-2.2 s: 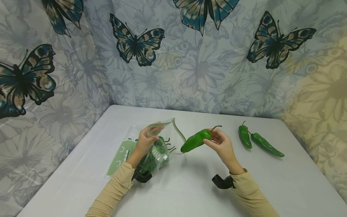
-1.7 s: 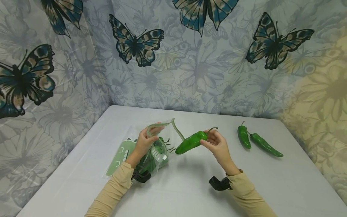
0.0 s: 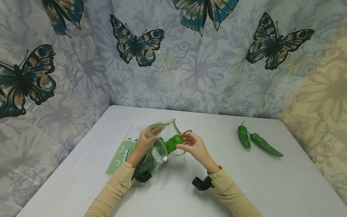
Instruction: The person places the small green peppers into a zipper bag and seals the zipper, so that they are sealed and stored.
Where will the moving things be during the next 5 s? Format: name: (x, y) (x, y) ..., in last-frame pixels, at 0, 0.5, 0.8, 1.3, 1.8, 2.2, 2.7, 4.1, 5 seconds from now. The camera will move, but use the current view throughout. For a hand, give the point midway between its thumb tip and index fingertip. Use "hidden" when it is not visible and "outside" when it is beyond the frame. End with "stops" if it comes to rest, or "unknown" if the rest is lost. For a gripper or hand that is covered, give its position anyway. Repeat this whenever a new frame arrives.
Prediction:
green pepper: (170, 145) (168, 148) (165, 149) (163, 150) (160, 152) (159, 152) (157, 152) (153, 156) hidden
right hand: (183, 142) (180, 144) (176, 147) (176, 149) (173, 149) (173, 149) (171, 150) (167, 153) (178, 152)

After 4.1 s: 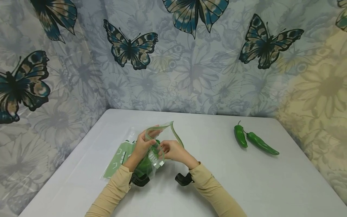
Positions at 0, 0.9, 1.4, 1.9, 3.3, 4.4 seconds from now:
right hand: (163, 154) (174, 153) (175, 153) (196, 143) (247, 132) (248, 136)

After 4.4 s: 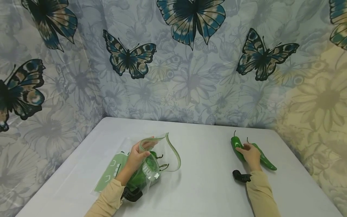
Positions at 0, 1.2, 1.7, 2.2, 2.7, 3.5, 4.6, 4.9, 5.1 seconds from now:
green pepper: (238, 148) (235, 151) (227, 149) (224, 147) (219, 143) (212, 145) (202, 150) (198, 149) (197, 148)
right hand: (246, 147) (243, 148) (236, 144) (232, 143) (227, 141) (221, 141) (208, 144) (204, 143) (203, 142)

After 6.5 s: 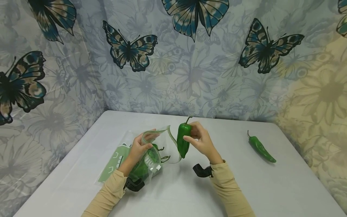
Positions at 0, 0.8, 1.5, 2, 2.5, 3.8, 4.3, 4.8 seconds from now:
green pepper: (183, 139) (175, 139) (168, 144) (164, 144) (161, 145) (157, 151) (155, 152) (153, 154)
right hand: (189, 133) (183, 135) (179, 139) (176, 139) (174, 142) (170, 148) (169, 150) (168, 151)

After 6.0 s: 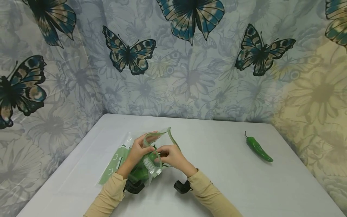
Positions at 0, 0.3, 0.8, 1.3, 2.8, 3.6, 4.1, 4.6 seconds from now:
right hand: (158, 158) (158, 158) (156, 161) (157, 161) (185, 152) (201, 141) (205, 140) (221, 138)

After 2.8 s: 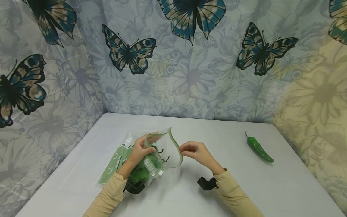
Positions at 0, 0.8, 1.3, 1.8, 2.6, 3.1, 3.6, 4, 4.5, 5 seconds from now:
right hand: (185, 152) (201, 141) (205, 140) (221, 138) (247, 133) (254, 132) (263, 134) (263, 133) (263, 137) (263, 137)

